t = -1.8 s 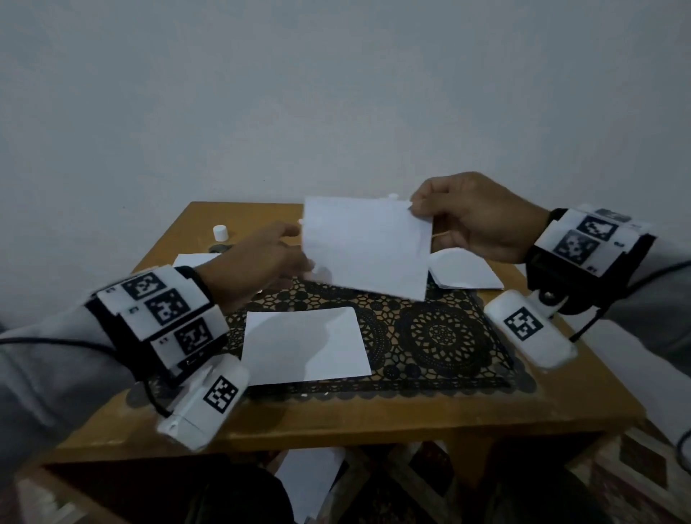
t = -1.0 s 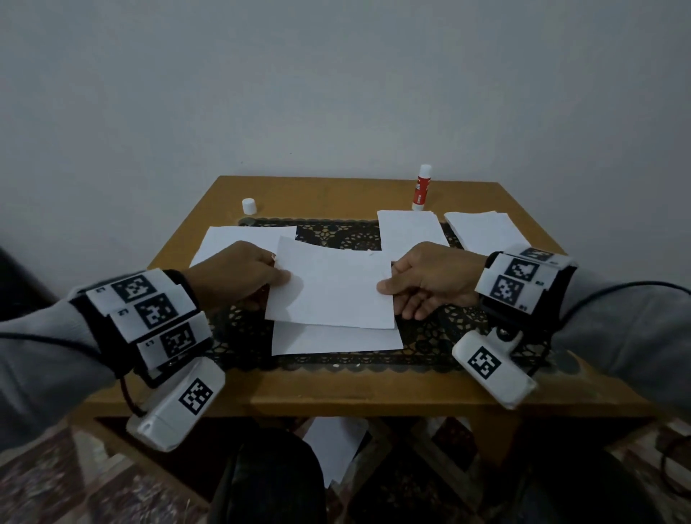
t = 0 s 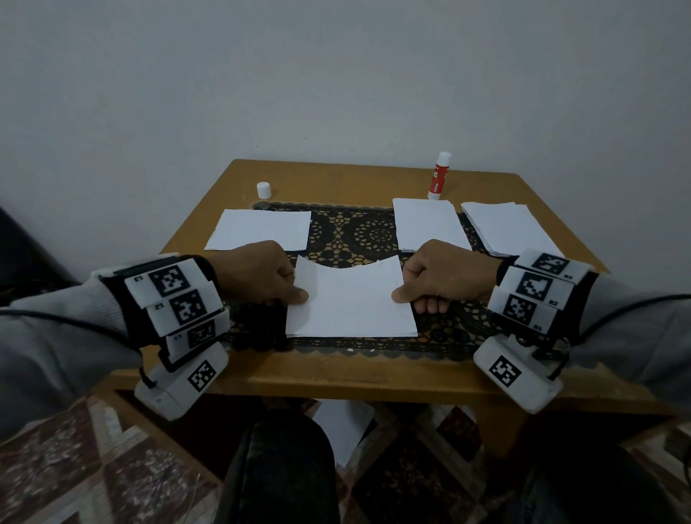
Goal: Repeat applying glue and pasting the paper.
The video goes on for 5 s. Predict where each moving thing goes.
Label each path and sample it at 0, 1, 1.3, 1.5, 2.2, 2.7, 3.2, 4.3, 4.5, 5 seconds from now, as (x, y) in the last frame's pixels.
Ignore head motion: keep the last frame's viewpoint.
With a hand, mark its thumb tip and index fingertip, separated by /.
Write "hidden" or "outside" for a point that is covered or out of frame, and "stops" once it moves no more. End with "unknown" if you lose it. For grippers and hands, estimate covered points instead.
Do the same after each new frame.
left hand: (308, 296)/(279, 300) (312, 335)/(323, 276) (312, 335)/(323, 277) (313, 335)/(325, 276) (376, 370)/(371, 307) (314, 338)/(320, 274) (305, 337)/(317, 271) (325, 300)/(320, 266) (326, 298)/(319, 267) (308, 285)/(307, 266)
right hand: (393, 295)/(413, 299) (371, 373)/(377, 299) (364, 368)/(369, 295) (365, 403)/(362, 319) (376, 321)/(373, 270) (376, 322)/(373, 269) (338, 329)/(339, 273) (408, 332)/(396, 271) stops

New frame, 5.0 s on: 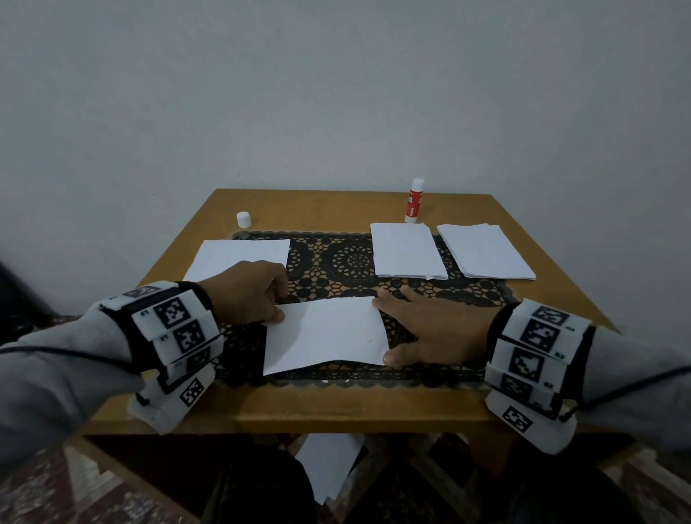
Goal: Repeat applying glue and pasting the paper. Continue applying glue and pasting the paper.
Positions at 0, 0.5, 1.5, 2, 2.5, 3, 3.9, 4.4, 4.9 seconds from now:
white paper sheet: (329, 330) (331, 323) (245, 240) (236, 256) stops
left hand: (285, 315)/(284, 296) (307, 309)/(279, 319) (204, 249)/(202, 246) (197, 256)/(182, 266) (198, 250)/(193, 249) (375, 244)/(379, 243) (408, 254)/(404, 257) (405, 249)/(400, 253) (396, 242)/(390, 241)
right hand: (384, 360)/(373, 297) (383, 359)/(371, 296) (293, 244)/(301, 245) (279, 255)/(289, 260) (305, 244)/(313, 256) (449, 227)/(461, 241) (452, 244)/(453, 252) (449, 233)/(445, 246) (441, 254)/(446, 251)

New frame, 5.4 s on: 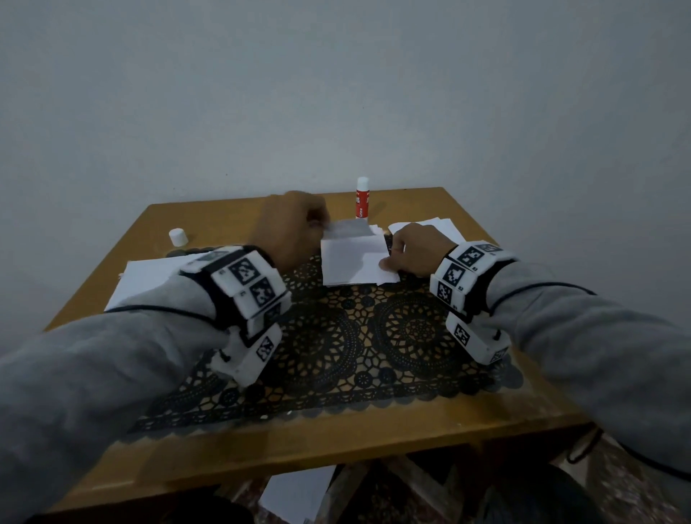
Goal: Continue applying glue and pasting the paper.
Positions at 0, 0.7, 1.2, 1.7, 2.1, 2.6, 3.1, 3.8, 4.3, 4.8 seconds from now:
white paper sheet: (345, 229) (286, 336) (278, 335) (275, 336) (272, 343) stops
red and white glue stick: (363, 200) (363, 200) (363, 200) (351, 192) (274, 269) (236, 295) (298, 284) (341, 275) (325, 282) (333, 298)
left hand: (312, 225)/(327, 224) (219, 322)/(245, 336) (230, 327)/(268, 331) (230, 333)/(269, 330) (292, 403)/(305, 348) (298, 419)/(307, 347) (301, 421)/(310, 347) (288, 361)/(323, 321) (289, 364)/(321, 308) (289, 364)/(321, 309)
right hand: (381, 262)/(399, 258) (390, 253)/(408, 257) (354, 217)/(374, 210) (344, 203)/(351, 202) (263, 265)/(282, 275) (219, 297)/(233, 291) (278, 282)/(297, 279) (324, 260)/(348, 261) (310, 273)/(321, 274) (318, 296)/(330, 300)

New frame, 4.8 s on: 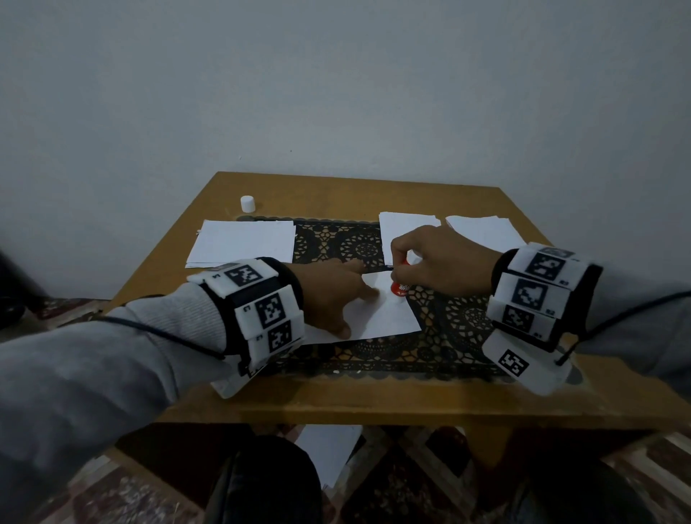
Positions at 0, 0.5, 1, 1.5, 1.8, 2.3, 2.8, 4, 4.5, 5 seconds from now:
white paper sheet: (360, 308) (360, 308) (357, 304) (369, 321) (351, 304) (344, 312) (343, 316) (342, 307) stops
red and white glue stick: (404, 276) (429, 305) (448, 280) (446, 276) (430, 270) (389, 262) (387, 266) (386, 328) (413, 261) (389, 266)
left hand: (355, 332)/(384, 286) (351, 335)/(370, 280) (345, 328)/(342, 269) (334, 313)/(371, 317) (330, 306)/(348, 273) (343, 306)/(343, 288) (346, 314)/(371, 277) (331, 270)/(360, 275) (300, 299)/(338, 288) (335, 312)/(343, 284)
right hand: (389, 273)/(403, 277) (409, 291)/(426, 302) (432, 266)/(446, 278) (429, 264)/(444, 277) (415, 254)/(428, 268) (376, 247)/(386, 253) (374, 254)/(387, 260) (362, 318)/(379, 319) (398, 242)/(415, 250) (376, 252)/(385, 260)

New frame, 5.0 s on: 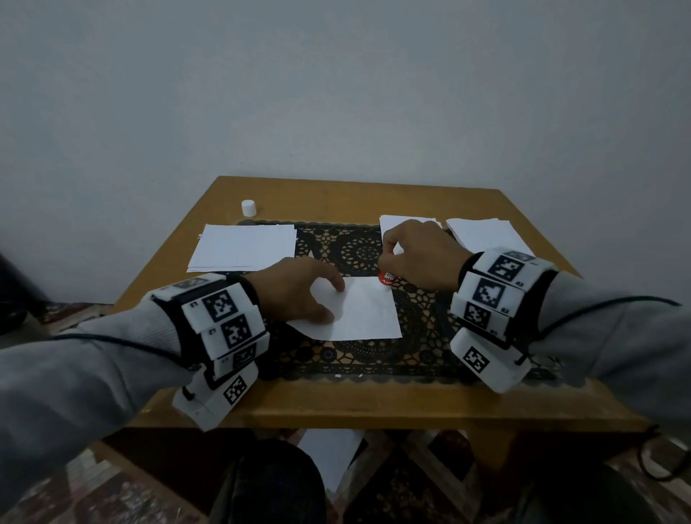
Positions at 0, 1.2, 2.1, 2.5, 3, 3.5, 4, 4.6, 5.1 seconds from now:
white paper sheet: (489, 237) (489, 237) (489, 237) (489, 237) (489, 237) (489, 237) (503, 231) (520, 206) (399, 256)
red and white glue stick: (390, 269) (397, 305) (451, 178) (427, 193) stops
left hand: (337, 315)/(345, 287) (336, 316)/(346, 288) (341, 318)/(347, 280) (342, 317)/(350, 280) (340, 318)/(337, 297) (335, 317)/(341, 306) (339, 311)/(341, 306) (333, 312)/(341, 301) (334, 256)/(340, 243)
right hand: (377, 254)/(386, 263) (380, 299)/(394, 303) (437, 191)/(452, 178) (424, 211)/(430, 204) (476, 227)/(479, 218) (473, 268)/(479, 254) (490, 258)/(494, 264) (524, 193)/(519, 187) (425, 222)/(423, 212)

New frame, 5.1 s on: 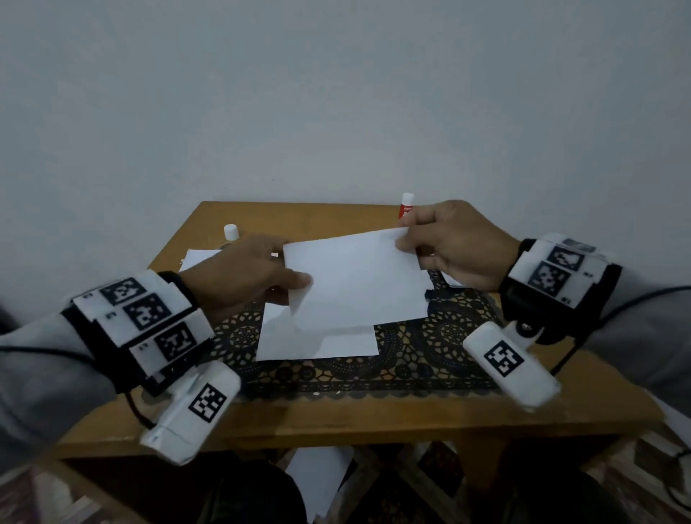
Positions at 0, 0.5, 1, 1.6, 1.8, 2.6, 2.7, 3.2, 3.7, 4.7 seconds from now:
white paper sheet: (355, 280) (317, 313) (315, 321) stops
left hand: (310, 278)/(316, 265) (279, 303)/(271, 303) (274, 311)/(266, 302) (274, 314)/(266, 305) (275, 314)/(267, 304) (276, 315)/(268, 284) (274, 308)/(268, 271) (285, 350)/(288, 305) (287, 352)/(287, 304) (286, 345)/(290, 302)
right hand: (395, 243)/(392, 234) (362, 308)/(379, 309) (358, 316)/(375, 320) (357, 319)/(377, 324) (358, 320)/(377, 325) (354, 324)/(377, 305) (351, 320)/(366, 300) (337, 353)/(352, 302) (317, 349)/(320, 301) (310, 400)/(311, 330)

